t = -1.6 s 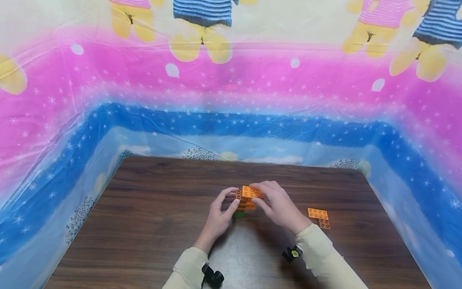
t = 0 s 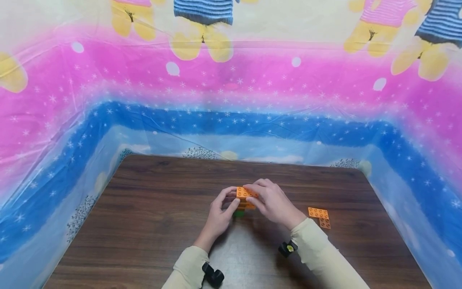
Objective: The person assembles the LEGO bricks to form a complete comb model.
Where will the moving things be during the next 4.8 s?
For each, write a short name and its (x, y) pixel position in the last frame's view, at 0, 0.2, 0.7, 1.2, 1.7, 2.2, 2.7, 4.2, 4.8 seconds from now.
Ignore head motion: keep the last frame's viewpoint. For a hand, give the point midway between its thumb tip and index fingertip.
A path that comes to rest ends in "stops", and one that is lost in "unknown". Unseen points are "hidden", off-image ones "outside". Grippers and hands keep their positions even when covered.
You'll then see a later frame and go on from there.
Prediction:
right hand: (240, 190) (240, 191) (240, 191) (240, 191) (239, 191) (239, 191) (240, 190) (307, 215) (310, 221)

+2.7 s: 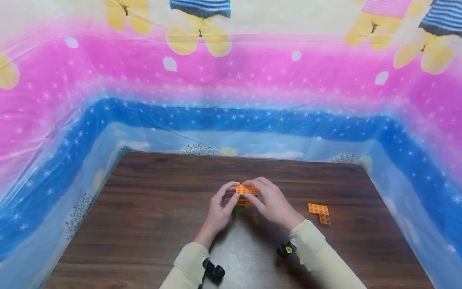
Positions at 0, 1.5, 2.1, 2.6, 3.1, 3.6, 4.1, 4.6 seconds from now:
small brown LEGO brick: (325, 219) (325, 219) (323, 221) (319, 223) (314, 219) (308, 215) (302, 209) (294, 199)
right hand: (239, 187) (307, 212) (310, 218) (308, 220) (304, 214) (297, 210) (292, 205) (284, 195)

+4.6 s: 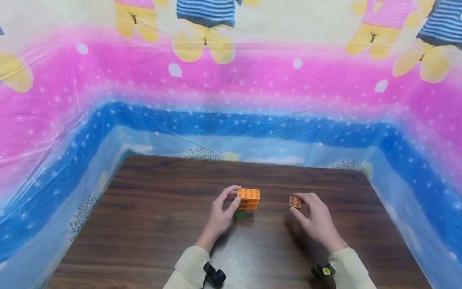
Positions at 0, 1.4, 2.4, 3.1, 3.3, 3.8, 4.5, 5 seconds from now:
small brown LEGO brick: (295, 202) (261, 188) (244, 190) stops
right hand: (285, 199) (253, 186) (239, 187) stops

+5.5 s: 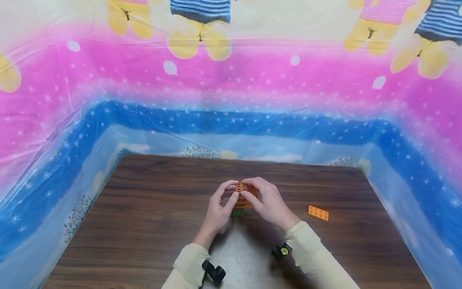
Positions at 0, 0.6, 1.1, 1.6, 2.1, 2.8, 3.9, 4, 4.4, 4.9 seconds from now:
right hand: (237, 186) (237, 186) (245, 185) (274, 190) (293, 200) (306, 209) (308, 212) (309, 211) (309, 209) (306, 207)

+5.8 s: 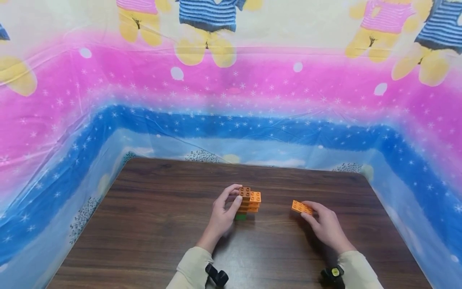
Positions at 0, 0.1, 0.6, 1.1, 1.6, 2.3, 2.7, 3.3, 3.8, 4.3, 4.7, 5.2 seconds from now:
flat orange LEGO plate: (302, 208) (300, 207) (290, 200) (280, 193) (270, 191) (257, 190) (253, 190) stops
right hand: (294, 205) (292, 204) (283, 197) (273, 191) (263, 188) (250, 189) (247, 189) stops

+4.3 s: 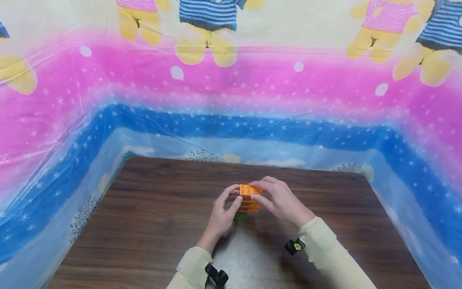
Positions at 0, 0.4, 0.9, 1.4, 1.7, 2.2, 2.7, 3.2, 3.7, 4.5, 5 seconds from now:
small brown LEGO brick: (245, 197) (246, 198) (245, 197) (245, 198) (246, 198) (245, 198) (245, 199) (245, 199) (245, 199) (244, 185) (245, 183)
flat orange LEGO plate: (250, 190) (251, 190) (250, 190) (251, 190) (251, 190) (250, 190) (251, 191) (251, 191) (250, 191) (250, 179) (250, 178)
right hand: (245, 189) (245, 188) (245, 189) (244, 189) (243, 189) (243, 189) (244, 188) (248, 192) (247, 198) (252, 191) (252, 190)

